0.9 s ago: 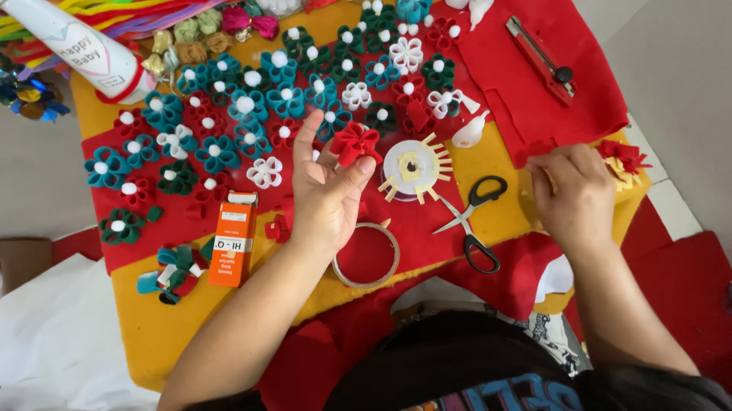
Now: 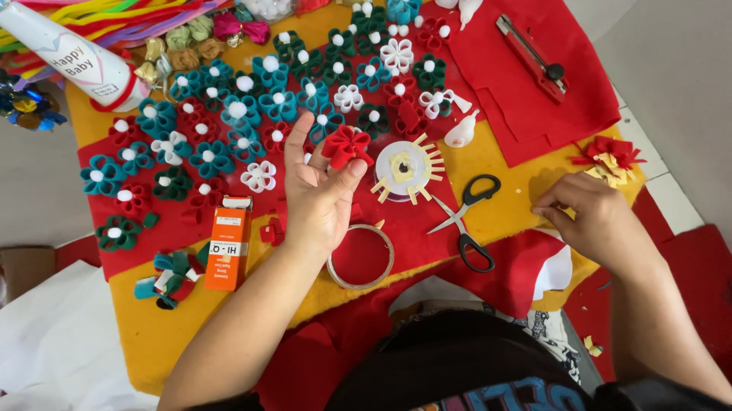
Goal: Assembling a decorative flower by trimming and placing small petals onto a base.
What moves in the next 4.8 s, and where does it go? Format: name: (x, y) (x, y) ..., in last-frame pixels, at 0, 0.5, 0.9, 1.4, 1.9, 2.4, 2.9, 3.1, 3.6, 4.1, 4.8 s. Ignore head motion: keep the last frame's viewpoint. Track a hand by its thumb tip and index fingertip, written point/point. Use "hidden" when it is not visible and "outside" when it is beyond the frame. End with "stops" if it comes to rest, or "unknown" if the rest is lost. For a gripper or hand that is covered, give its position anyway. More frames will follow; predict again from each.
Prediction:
red felt flower: (347, 146) (346, 144) (348, 144) (347, 147) (354, 151) (358, 155) stops
black-handled scissors: (461, 218) (461, 218) (461, 218) (502, 235) (451, 201) (412, 211) (412, 209) stops
left hand: (357, 168)/(309, 117) (357, 165)/(307, 115) (358, 166)/(308, 115) (357, 172)/(304, 113) (361, 178)/(316, 115) (368, 183)/(318, 113) stops
right hand: (540, 211)/(541, 212) (554, 212)/(530, 211) (479, 253)/(492, 182) (519, 255)/(518, 226) (439, 242)/(471, 209) (396, 259)/(433, 216) (397, 253)/(434, 217) (397, 251)/(440, 221) (401, 252)/(450, 217) stops

